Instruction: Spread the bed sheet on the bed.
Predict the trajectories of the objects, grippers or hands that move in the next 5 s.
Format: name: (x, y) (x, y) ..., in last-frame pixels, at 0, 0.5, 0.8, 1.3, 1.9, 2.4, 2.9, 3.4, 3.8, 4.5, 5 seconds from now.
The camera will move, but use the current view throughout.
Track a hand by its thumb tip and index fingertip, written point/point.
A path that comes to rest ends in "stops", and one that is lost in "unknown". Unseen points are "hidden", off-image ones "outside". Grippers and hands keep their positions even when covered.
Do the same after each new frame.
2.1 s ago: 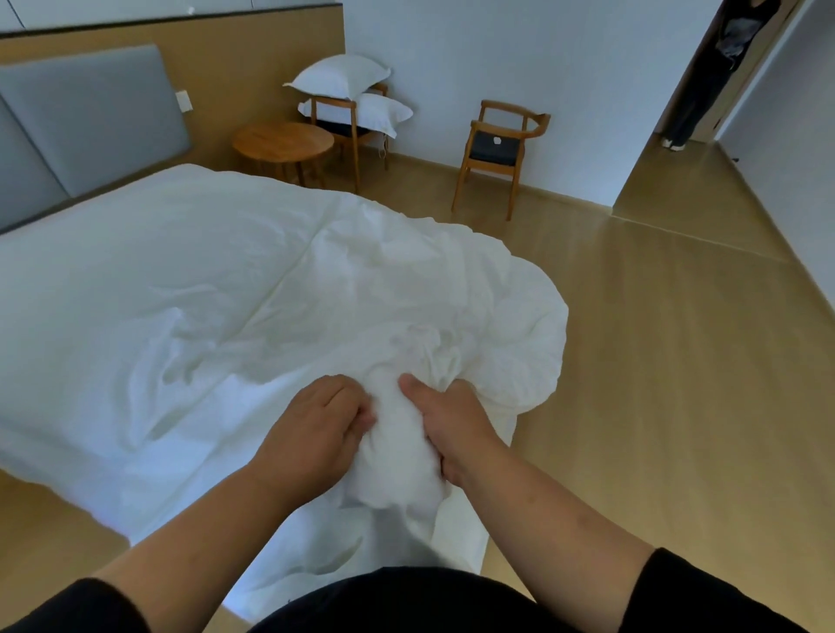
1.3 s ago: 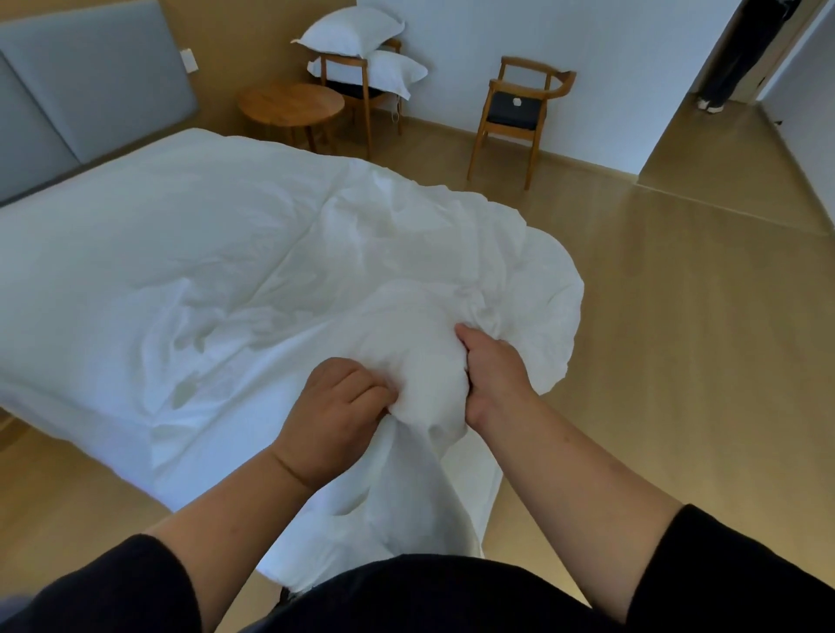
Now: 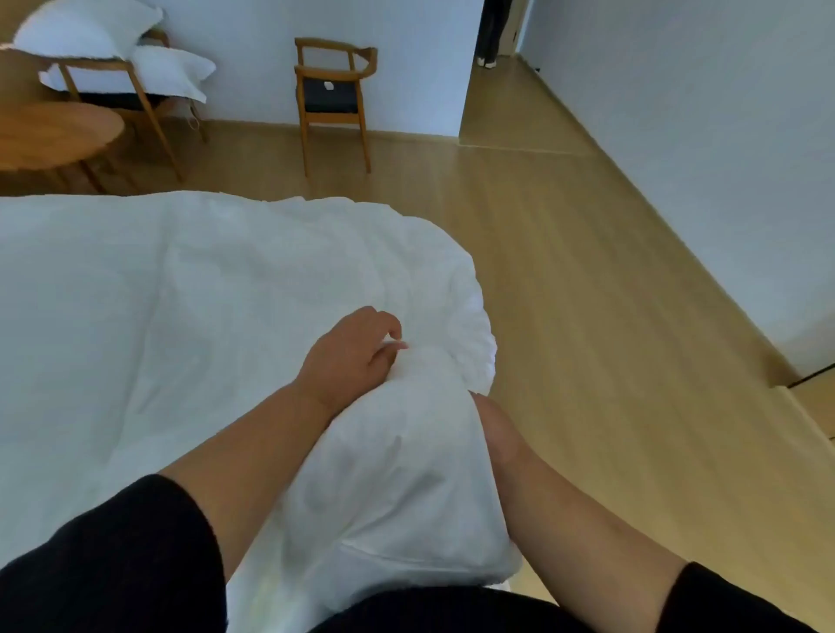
white duvet cover sheet: (261, 352) (240, 351) (240, 338) (238, 353) (221, 371) (260, 380) (252, 364) (234, 362) (248, 338) (251, 346) (270, 344)
left hand: (395, 342)/(395, 344) (338, 402)/(350, 397) (290, 324)/(286, 359) (345, 349)/(337, 379) (400, 435)/(418, 456) (409, 465)/(415, 462) (365, 394)/(409, 417) (359, 389)/(372, 401) (289, 329)/(286, 334) (410, 395)/(397, 371) (411, 385)/(417, 416)
right hand: (440, 403)/(436, 402) (404, 367)/(393, 383) (434, 416)/(436, 402) (436, 422)/(387, 419) (393, 355)/(376, 339) (454, 378)/(454, 386) (423, 463)/(421, 482) (458, 419)/(453, 433) (465, 450)/(454, 460) (464, 407)/(451, 433) (497, 468)/(496, 482)

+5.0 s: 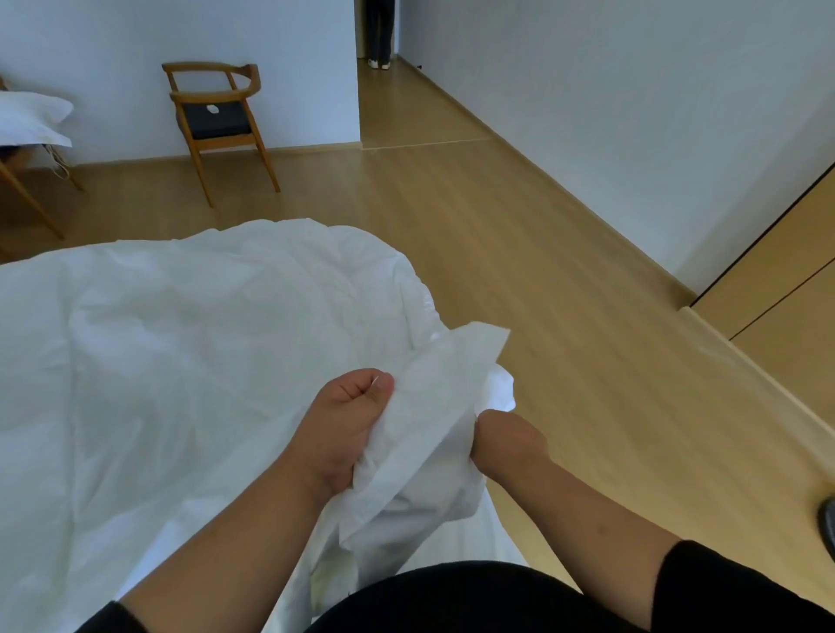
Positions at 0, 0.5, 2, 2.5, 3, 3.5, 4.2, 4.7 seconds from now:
white duvet cover sheet: (235, 378) (249, 369) (336, 380) (337, 432) (331, 439) (314, 365) (335, 344) (356, 408)
left hand: (390, 379)/(405, 405) (386, 373)/(405, 394) (469, 462)/(503, 458) (538, 558)/(540, 563) (550, 551)/(505, 571) (414, 531)/(422, 555) (492, 593)/(515, 534) (535, 524)/(510, 523)
right hand: (484, 436)/(486, 448) (450, 414)/(452, 434) (476, 406)/(482, 412) (485, 423)/(484, 408) (485, 417)/(482, 425) (486, 420)/(433, 389) (457, 358)/(455, 368) (499, 391)/(479, 399)

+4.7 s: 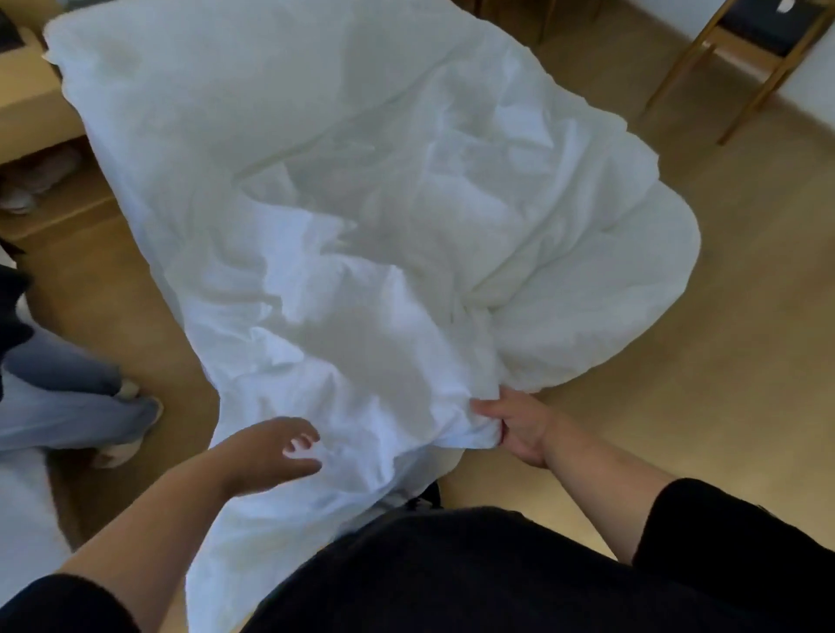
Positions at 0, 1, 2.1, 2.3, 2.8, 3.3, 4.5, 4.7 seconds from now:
white duvet cover sheet: (365, 235) (486, 218) (557, 140) (580, 138) (644, 97) (621, 111) (534, 120) (516, 131)
left hand: (318, 465)/(319, 440) (522, 295)/(509, 273) (668, 269)/(673, 255) (674, 278)/(658, 277) (721, 200)/(712, 203) (667, 189)/(647, 159) (615, 128)/(613, 119) (600, 160)/(578, 156)
right hand: (464, 403)/(462, 393) (599, 318)/(611, 330) (640, 232)/(627, 238) (661, 253)/(640, 271) (768, 212)/(756, 221) (725, 203)/(723, 210) (617, 158)/(606, 166) (650, 151)/(640, 150)

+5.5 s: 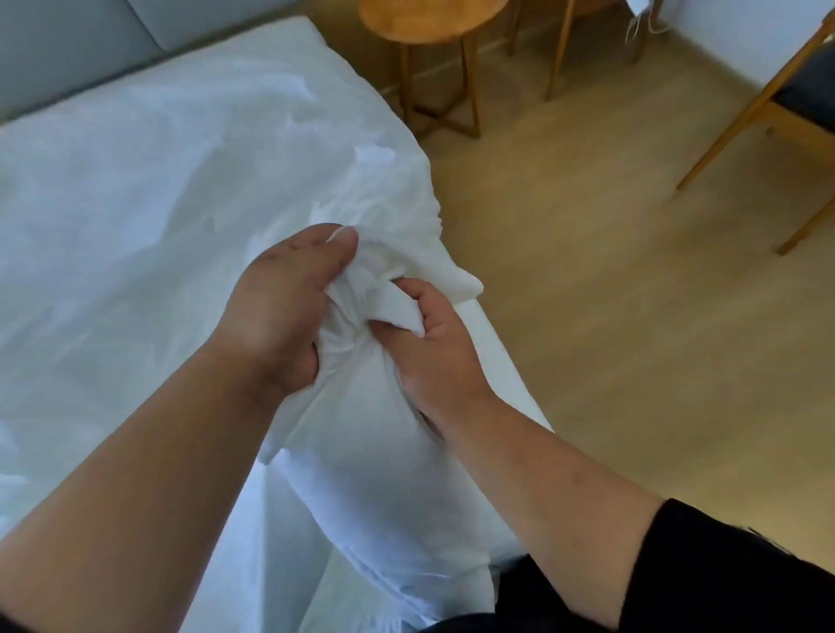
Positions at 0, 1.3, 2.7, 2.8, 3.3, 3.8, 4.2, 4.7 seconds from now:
white duvet cover sheet: (222, 248) (131, 317) (239, 511) (237, 493) (244, 349) (256, 280) (290, 296) (316, 322)
white padded duvet insert: (385, 489) (345, 543) outside outside outside (447, 520) (443, 513) (484, 546)
left hand: (355, 239)/(380, 253) (327, 411)/(298, 342) (481, 619)/outside (461, 596)/(463, 550) (384, 429)/(381, 407) (339, 344)/(331, 326) (418, 437)/(388, 388) (411, 421)/(414, 413)
right hand: (367, 318)/(370, 293) (411, 390)/(408, 394) outside outside (662, 503)/(640, 484) (538, 421)/(598, 389) (492, 449)/(534, 431) (568, 524)/(576, 496)

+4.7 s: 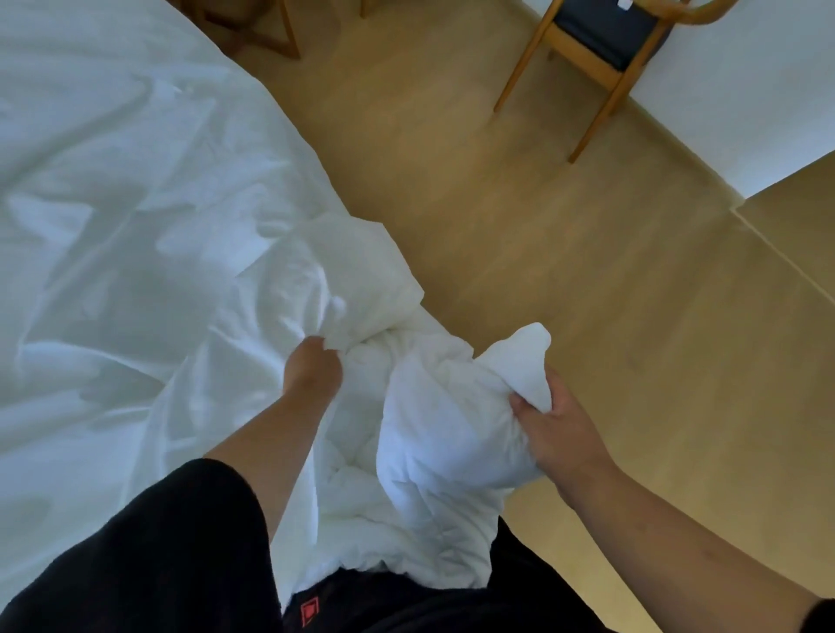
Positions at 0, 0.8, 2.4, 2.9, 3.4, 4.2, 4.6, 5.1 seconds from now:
white duvet cover sheet: (170, 274) outside (9, 212) (59, 285) outside outside outside outside
white padded duvet insert: (444, 437) (398, 612) (346, 436) (301, 477) (165, 599) (58, 564) (115, 526) (56, 578)
left hand: (328, 358)/(327, 350) (288, 417)/(328, 431) (173, 271)/(188, 314) (218, 398)/(145, 384) outside/(24, 446) outside (90, 527)/outside outside
right hand: (509, 387)/(512, 361) (265, 429)/(240, 446) (379, 430)/(403, 357) (293, 392)/(301, 400) (24, 465)/outside (154, 329)/(172, 361) (196, 344)/(182, 344) (268, 379)/(262, 395)

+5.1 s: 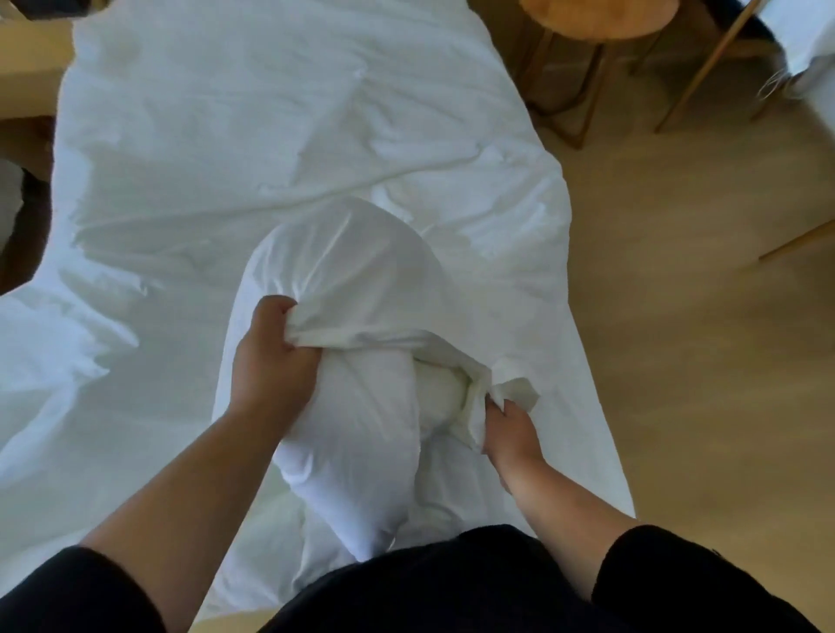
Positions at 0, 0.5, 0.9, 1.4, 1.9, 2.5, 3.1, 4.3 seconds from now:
white duvet cover sheet: (313, 235) (280, 310) (289, 392) (322, 446) (269, 388) (214, 406) (215, 369) (276, 451)
white padded duvet insert: (359, 444) (425, 523) (447, 535) (462, 524) (402, 470) (313, 538) stops
left hand: (309, 334)/(298, 308) (443, 462)/(415, 350) outside (371, 566)/(385, 548) (351, 425)/(342, 387) (414, 542)/(435, 552) (342, 495)/(334, 483) outside
right hand: (484, 396)/(471, 404) (514, 491)/(511, 497) (513, 549)/(543, 524) (504, 531)/(500, 512) (445, 557)/(442, 558) (427, 601)/(434, 570) outside/(498, 600) outside

